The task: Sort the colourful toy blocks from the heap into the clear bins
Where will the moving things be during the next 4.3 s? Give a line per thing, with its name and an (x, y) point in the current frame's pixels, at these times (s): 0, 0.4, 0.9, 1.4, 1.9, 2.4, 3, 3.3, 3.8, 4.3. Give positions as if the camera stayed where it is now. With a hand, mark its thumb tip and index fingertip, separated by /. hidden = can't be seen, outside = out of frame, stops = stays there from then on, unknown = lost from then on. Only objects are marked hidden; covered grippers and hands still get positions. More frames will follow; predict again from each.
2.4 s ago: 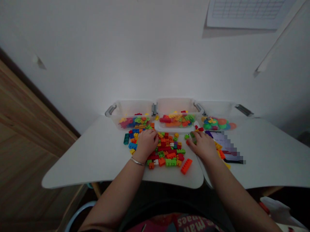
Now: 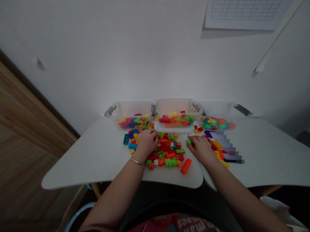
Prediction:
bunch of lime green blocks: (189, 142) (189, 140) (184, 132) (176, 136) hidden hidden hidden hidden hidden hidden
handful of red, yellow and green blocks: hidden hidden hidden (200, 132) (196, 134) (193, 138) (193, 138) (189, 136) (182, 135) (183, 136)
right hand: (189, 144)/(189, 138) (188, 141)/(187, 138) (180, 133)/(179, 130) (178, 136)/(176, 131) (189, 138)/(195, 129) (190, 138)/(192, 132) (191, 138)/(193, 135) (188, 136)/(187, 133) (182, 133)/(180, 132) (196, 129)/(194, 124)

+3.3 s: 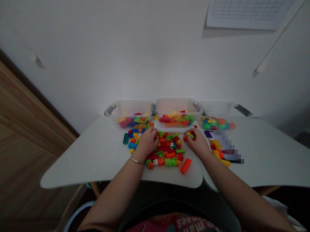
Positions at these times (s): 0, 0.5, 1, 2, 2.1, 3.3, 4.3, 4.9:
handful of red, yellow and green blocks: (189, 136) (181, 135) (183, 136) hidden hidden hidden hidden hidden
small red block: (196, 127) (196, 127) (196, 126) (191, 132) (185, 132) hidden hidden hidden
purple toy block: (208, 134) (208, 134) (208, 134) (208, 134) (208, 134) (198, 134) (169, 132) (160, 136)
right hand: (187, 136)/(187, 133) (181, 133)/(179, 132) (196, 129)/(194, 124) (186, 131)/(185, 128) (180, 132)/(179, 129) (198, 140)/(198, 135) (174, 135)/(172, 133) (196, 144)/(200, 135)

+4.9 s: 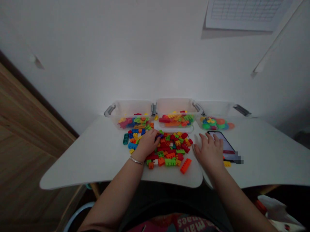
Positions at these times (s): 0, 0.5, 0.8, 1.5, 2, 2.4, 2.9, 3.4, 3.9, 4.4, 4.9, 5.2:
yellow toy block: hidden hidden hidden (183, 134) (163, 137) (168, 137) stops
handful of red, orange and yellow blocks: (215, 152) (215, 152) (215, 152) (215, 152) (215, 152) (215, 152) (208, 149) (201, 148) (199, 146) (198, 144) (190, 140) (184, 137)
right hand: (197, 144)/(201, 135) (199, 144)/(196, 136) (199, 140)/(196, 135) (180, 133)/(176, 132) (166, 139)/(160, 132) (170, 142)/(166, 134) (204, 150)/(208, 141) (196, 146)/(196, 141) (195, 144)/(196, 139) (194, 142)/(196, 142) (199, 133)/(199, 135) unknown

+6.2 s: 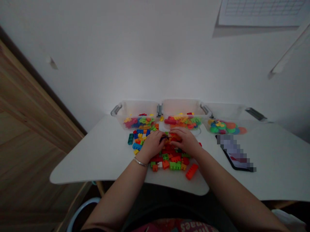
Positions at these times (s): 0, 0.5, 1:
left hand: (164, 139)/(166, 138) (165, 138)/(167, 136) (168, 139)/(171, 135)
right hand: (170, 141)/(169, 133) (179, 138)/(177, 131) (179, 136)/(178, 137)

